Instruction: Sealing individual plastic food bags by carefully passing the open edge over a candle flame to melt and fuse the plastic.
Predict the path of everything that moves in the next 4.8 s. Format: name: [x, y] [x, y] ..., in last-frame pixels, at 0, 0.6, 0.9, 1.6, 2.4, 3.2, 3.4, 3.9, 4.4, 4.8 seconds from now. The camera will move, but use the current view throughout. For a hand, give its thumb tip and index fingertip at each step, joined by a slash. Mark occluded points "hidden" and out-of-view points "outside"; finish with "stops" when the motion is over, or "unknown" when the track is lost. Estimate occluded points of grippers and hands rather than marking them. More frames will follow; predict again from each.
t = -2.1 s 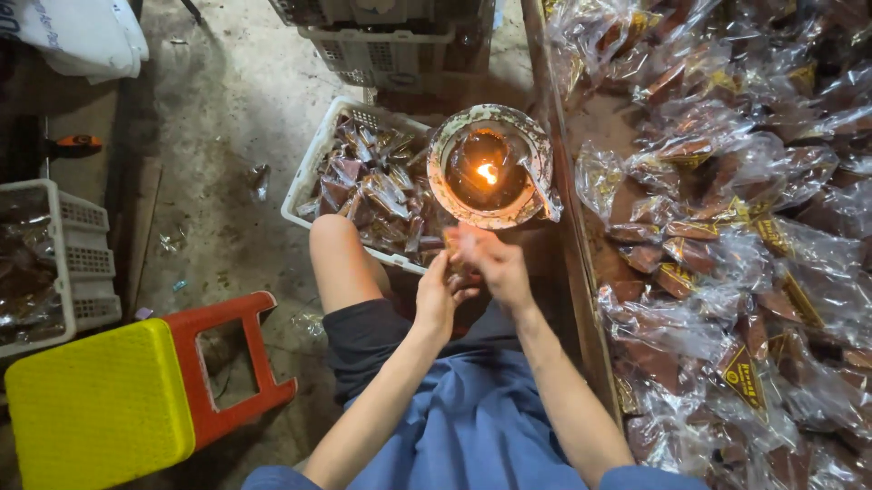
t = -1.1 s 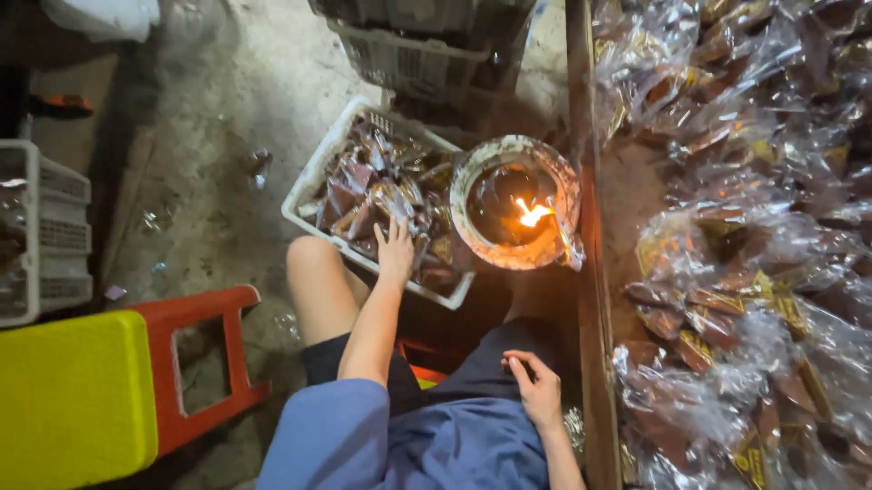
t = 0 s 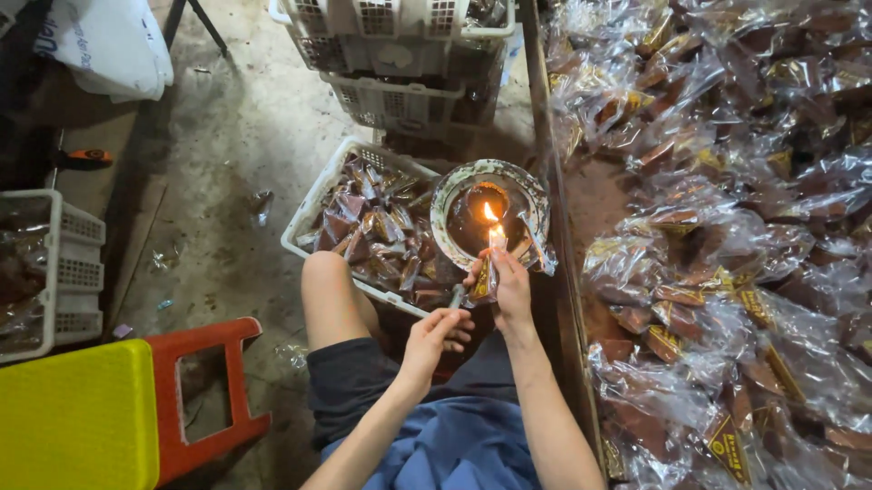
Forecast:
brown triangular snack in clear bag: [488, 269] [458, 314] [438, 288] hidden hidden hidden hidden hidden hidden hidden
brown triangular snack in clear bag: hidden hidden hidden [602, 185] [473, 367] [458, 310] [468, 312] [459, 319] [469, 385] [468, 363]
left hand: [457, 313]/[468, 313] [455, 293]/[466, 295] [423, 277]/[436, 276] [425, 318]/[443, 318] [478, 383]/[491, 359] [469, 324]/[450, 299] [473, 315]/[464, 300] [480, 330]/[462, 305] [481, 377]/[484, 379] [473, 357]/[471, 348]
right hand: [492, 249]/[480, 253] [451, 297]/[460, 257] [527, 245]/[524, 226] [633, 169]/[636, 184] [487, 348]/[504, 356] [521, 300]/[513, 297] [491, 316]/[496, 303] [478, 318]/[473, 319] [477, 349]/[457, 339] [496, 345]/[481, 346]

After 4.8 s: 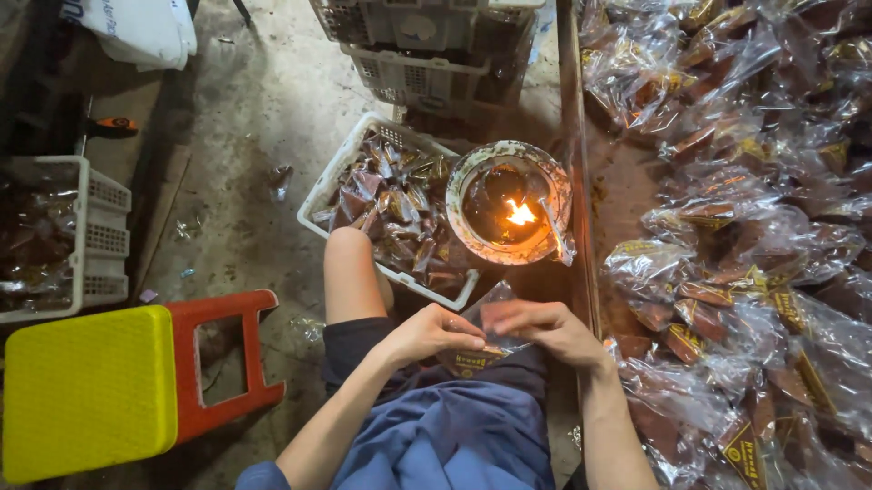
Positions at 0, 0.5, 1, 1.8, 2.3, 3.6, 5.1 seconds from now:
brown triangular snack in clear bag: [477, 348] [468, 290] [500, 259] hidden hidden hidden hidden
brown triangular snack in clear bag: hidden hidden hidden hidden [735, 212] [501, 291] [467, 249]
left hand: [483, 343]/[481, 334] [465, 273]/[467, 272] [485, 277]/[499, 296] [424, 275]/[451, 280] [457, 288]/[475, 295] [476, 301]/[478, 266] [487, 258]/[476, 247]
right hand: [507, 332]/[491, 333] [504, 284]/[495, 267] [508, 229]/[496, 241] [673, 236]/[699, 223] [754, 197]/[736, 198] [518, 254]/[486, 273] [486, 273]/[481, 282]

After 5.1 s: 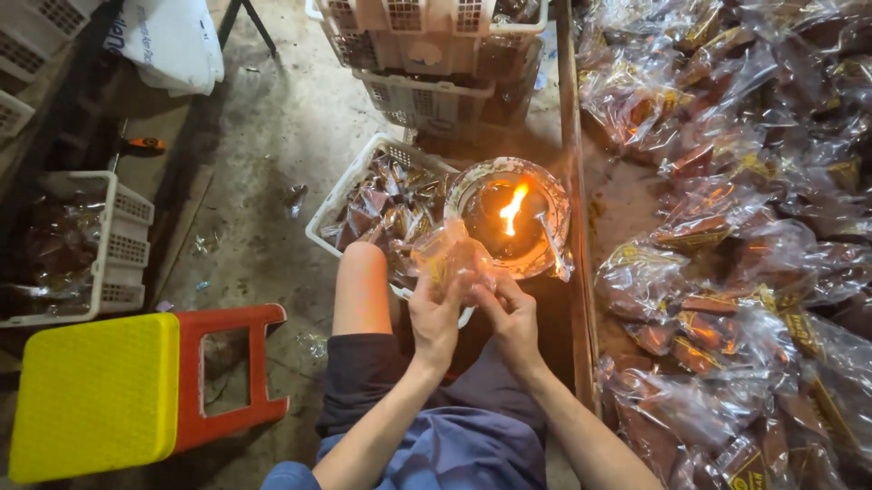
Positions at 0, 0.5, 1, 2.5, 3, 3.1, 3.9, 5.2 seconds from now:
brown triangular snack in clear bag: [454, 261] [463, 262] [483, 399] [466, 276] [471, 303] [495, 277] hidden hidden
left hand: [473, 270]/[463, 260] [487, 272]/[472, 239] [385, 267]/[473, 291] [453, 273]/[459, 279] [421, 243]/[450, 239] [430, 259]/[453, 258] [404, 269]/[444, 277] [472, 310]/[470, 313]
right hand: [472, 286]/[468, 295] [500, 270]/[486, 266] [499, 342]/[497, 358] [490, 285]/[480, 261] [457, 292]/[455, 305] [490, 257]/[478, 264] [619, 277]/[620, 264] [493, 281]/[493, 294]

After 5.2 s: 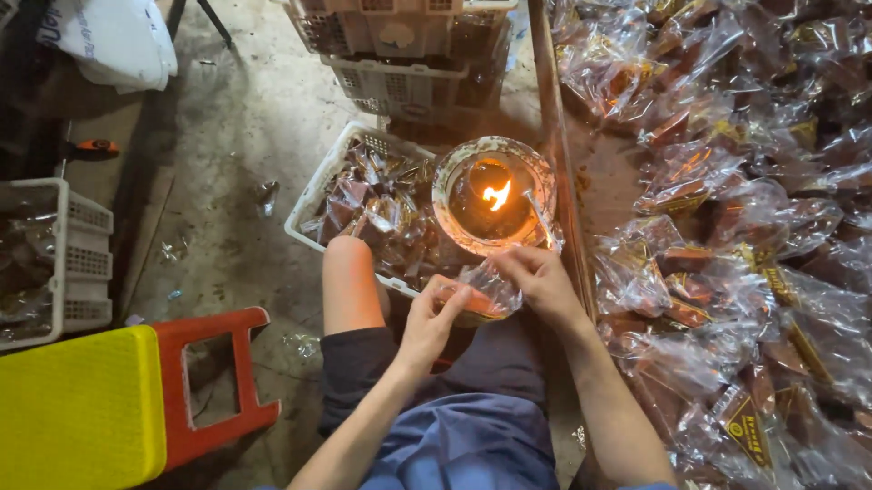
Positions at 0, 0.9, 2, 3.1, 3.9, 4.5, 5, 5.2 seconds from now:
brown triangular snack in clear bag: [484, 293] [481, 283] [453, 284] [498, 266] [416, 256] hidden hidden hidden
brown triangular snack in clear bag: [688, 257] [688, 257] [688, 257] [688, 257] [688, 257] [710, 277] [478, 283] [453, 274]
left hand: [474, 288]/[472, 292] [471, 298]/[469, 298] [461, 279]/[457, 261] [455, 269]/[484, 285] [405, 263]/[430, 267] [402, 286]/[424, 291] [484, 303]/[474, 289] [463, 295]/[454, 283]
right hand: [492, 258]/[493, 270] [493, 254]/[493, 259] [495, 258]/[494, 273] [498, 233]/[488, 244] [565, 219]/[558, 208] [709, 278]/[726, 266] [502, 278]/[516, 212] [470, 285]/[468, 266]

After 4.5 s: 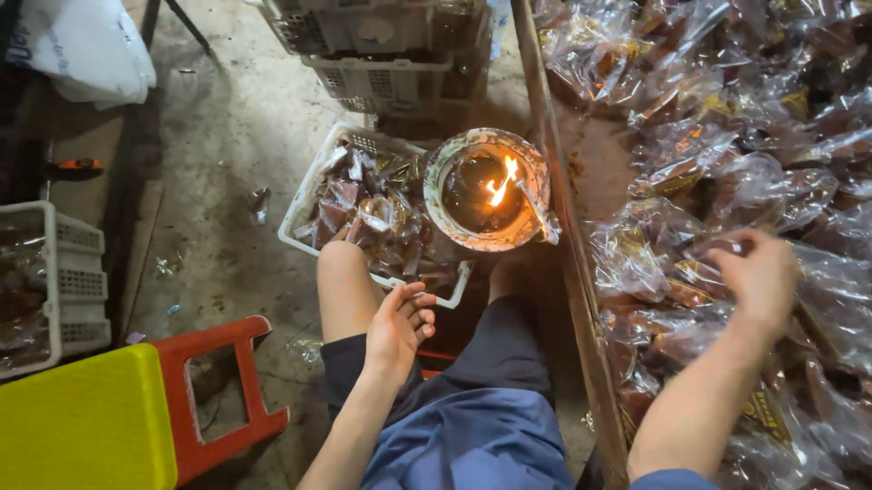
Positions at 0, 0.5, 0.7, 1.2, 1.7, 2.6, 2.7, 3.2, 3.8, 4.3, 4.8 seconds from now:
brown triangular snack in clear bag: [708, 255] [474, 278] [449, 270] [466, 277] [479, 286] [461, 276] [471, 282] [491, 255] [480, 279] hidden hidden
brown triangular snack in clear bag: [674, 177] [674, 177] [674, 177] [674, 177] [674, 177] [674, 177] [674, 177] [674, 177] [674, 177] [680, 178] [494, 272]
left hand: [399, 286]/[421, 288] [482, 297]/[472, 283] [460, 290]/[451, 278] [455, 284]/[462, 271] [472, 296]/[470, 282] [449, 266]/[455, 262] [460, 277]/[470, 268] [421, 246]/[440, 235] [462, 266]/[476, 263] [429, 274]/[456, 279] [491, 285]/[476, 256]
right hand: [707, 255]/[723, 241] [499, 270]/[509, 203] [467, 280]/[463, 261] [525, 230]/[540, 229] [506, 243]/[506, 240] [469, 261]/[451, 248] [472, 248]/[453, 258] [472, 233]/[463, 244] [469, 242]/[464, 215] [656, 170]/[710, 152] [526, 237]/[526, 227]

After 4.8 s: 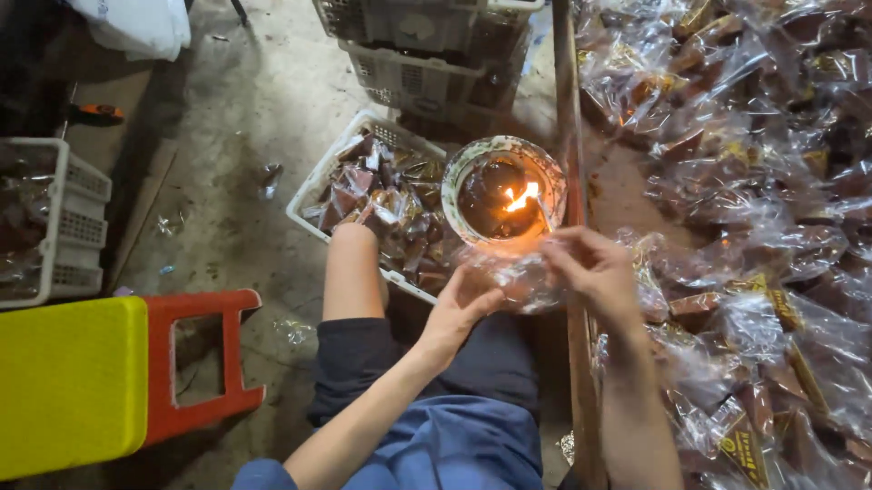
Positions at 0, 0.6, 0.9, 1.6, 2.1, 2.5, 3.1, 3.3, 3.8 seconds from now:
brown triangular snack in clear bag: [507, 279] [479, 293] [489, 353] [468, 280] [469, 283] [484, 290] [507, 256] [510, 257] [427, 273]
left hand: [500, 292]/[488, 261] [475, 280]/[479, 284] [487, 345]/[491, 345] [454, 287]/[462, 282] [462, 287]/[461, 271] [468, 277]/[474, 274] [451, 256]/[480, 267] [481, 275]/[499, 293] [412, 275]/[422, 267]
right hand: [544, 249]/[546, 239] [499, 272]/[500, 268] [469, 302]/[473, 304] [524, 259]/[520, 243] [501, 260]/[502, 276] [473, 268]/[451, 269] [507, 231]/[492, 242] [506, 231]/[482, 252] [559, 222]/[559, 209]

